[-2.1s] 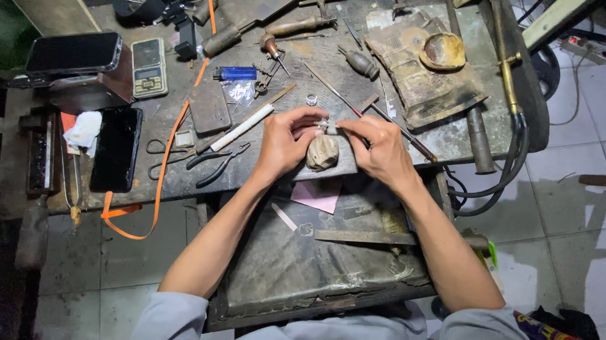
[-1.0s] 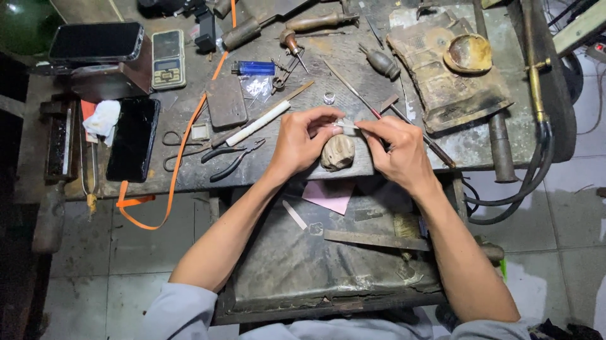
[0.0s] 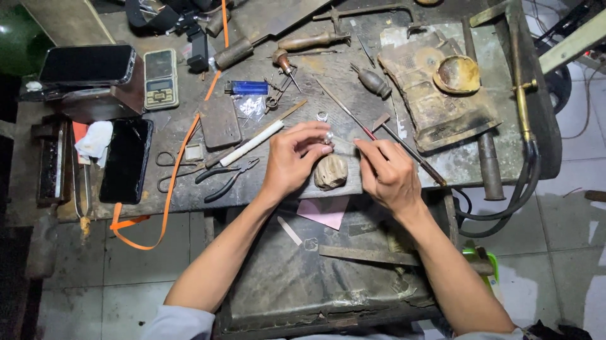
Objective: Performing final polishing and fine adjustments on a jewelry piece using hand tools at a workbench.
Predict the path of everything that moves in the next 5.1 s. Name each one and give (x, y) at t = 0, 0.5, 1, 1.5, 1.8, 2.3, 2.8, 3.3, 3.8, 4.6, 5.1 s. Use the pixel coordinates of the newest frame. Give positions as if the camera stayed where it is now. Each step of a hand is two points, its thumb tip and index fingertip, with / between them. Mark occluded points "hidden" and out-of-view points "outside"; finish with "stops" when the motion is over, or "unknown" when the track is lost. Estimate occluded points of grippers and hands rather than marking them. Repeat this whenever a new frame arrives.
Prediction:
right hand: (365, 149)/(357, 145) (357, 148)/(351, 143) (353, 146)/(342, 142) (350, 146)/(340, 143) (349, 149)/(339, 146) (352, 145)/(343, 143) (353, 143)/(342, 142) (353, 145)/(342, 144) (356, 144)/(344, 145) (358, 148)/(347, 147) (360, 147)/(350, 147)

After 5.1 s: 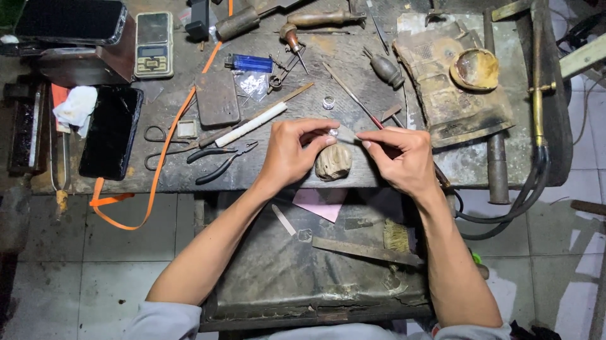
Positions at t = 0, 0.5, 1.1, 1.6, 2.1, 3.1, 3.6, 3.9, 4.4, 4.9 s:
small silver ring: (333, 132) (333, 132) (333, 133) (333, 133) (333, 134) (332, 132) (332, 131) (333, 132) (331, 132) (312, 127)
left hand: (336, 138)/(336, 124) (334, 139)/(337, 126) (334, 137)/(337, 127) (335, 138)/(338, 126) (333, 138)/(336, 125) (333, 138)/(338, 122) (333, 138)/(336, 120) (332, 138)/(336, 119) (333, 138)/(336, 121) (316, 131)/(317, 120)

